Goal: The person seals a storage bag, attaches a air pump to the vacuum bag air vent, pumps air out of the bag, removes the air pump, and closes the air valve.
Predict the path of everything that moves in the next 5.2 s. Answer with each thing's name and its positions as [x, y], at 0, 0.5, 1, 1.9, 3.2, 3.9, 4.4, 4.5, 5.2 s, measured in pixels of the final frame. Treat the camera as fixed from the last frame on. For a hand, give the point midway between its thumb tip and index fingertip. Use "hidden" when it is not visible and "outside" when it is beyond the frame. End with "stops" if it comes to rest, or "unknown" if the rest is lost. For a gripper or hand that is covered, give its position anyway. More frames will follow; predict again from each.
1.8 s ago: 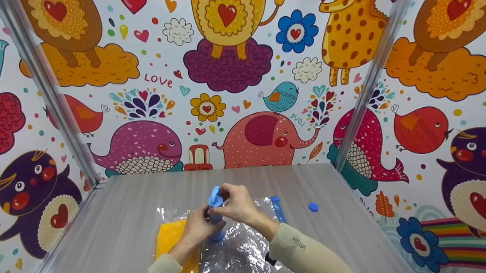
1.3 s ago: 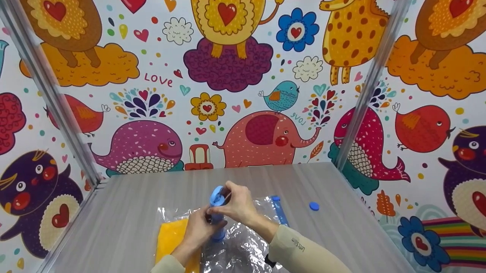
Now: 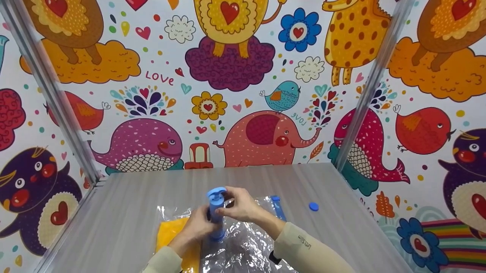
left hand: [219, 222] [211, 228] [199, 239] [196, 242] [197, 241] [197, 238] [198, 236] [198, 235] [215, 215]

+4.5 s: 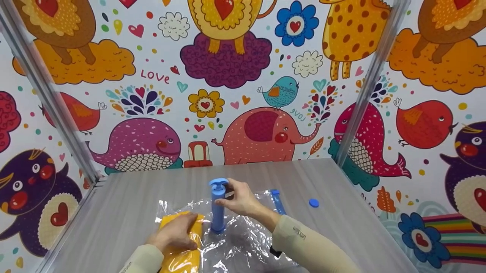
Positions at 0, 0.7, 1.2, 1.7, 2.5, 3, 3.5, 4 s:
left hand: [197, 233] [214, 213] [219, 204] stops
right hand: [216, 198] [214, 200] [214, 195] [214, 188] [213, 190] [213, 185] [210, 168] [209, 152]

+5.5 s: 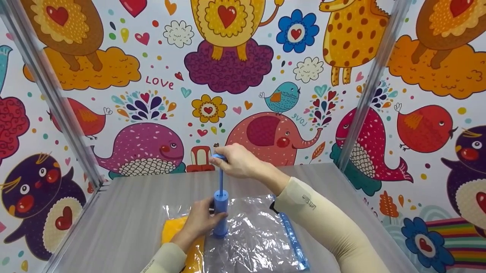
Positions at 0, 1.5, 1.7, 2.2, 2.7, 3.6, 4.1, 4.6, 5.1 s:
right hand: [215, 167] [215, 197] [215, 198] [218, 186] [223, 164] [218, 157] [220, 156] [218, 167] [217, 179]

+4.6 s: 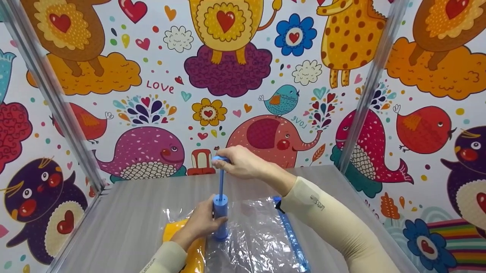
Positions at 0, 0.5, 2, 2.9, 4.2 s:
right hand: [217, 170] [217, 182] [216, 202] [213, 169] [215, 164]

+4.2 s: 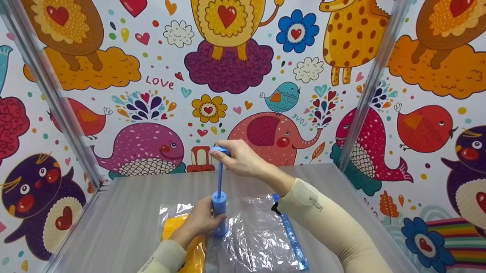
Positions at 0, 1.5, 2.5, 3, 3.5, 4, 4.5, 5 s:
right hand: [216, 161] [216, 195] [218, 196] [219, 189] [218, 180] [216, 171] [219, 163] [219, 159]

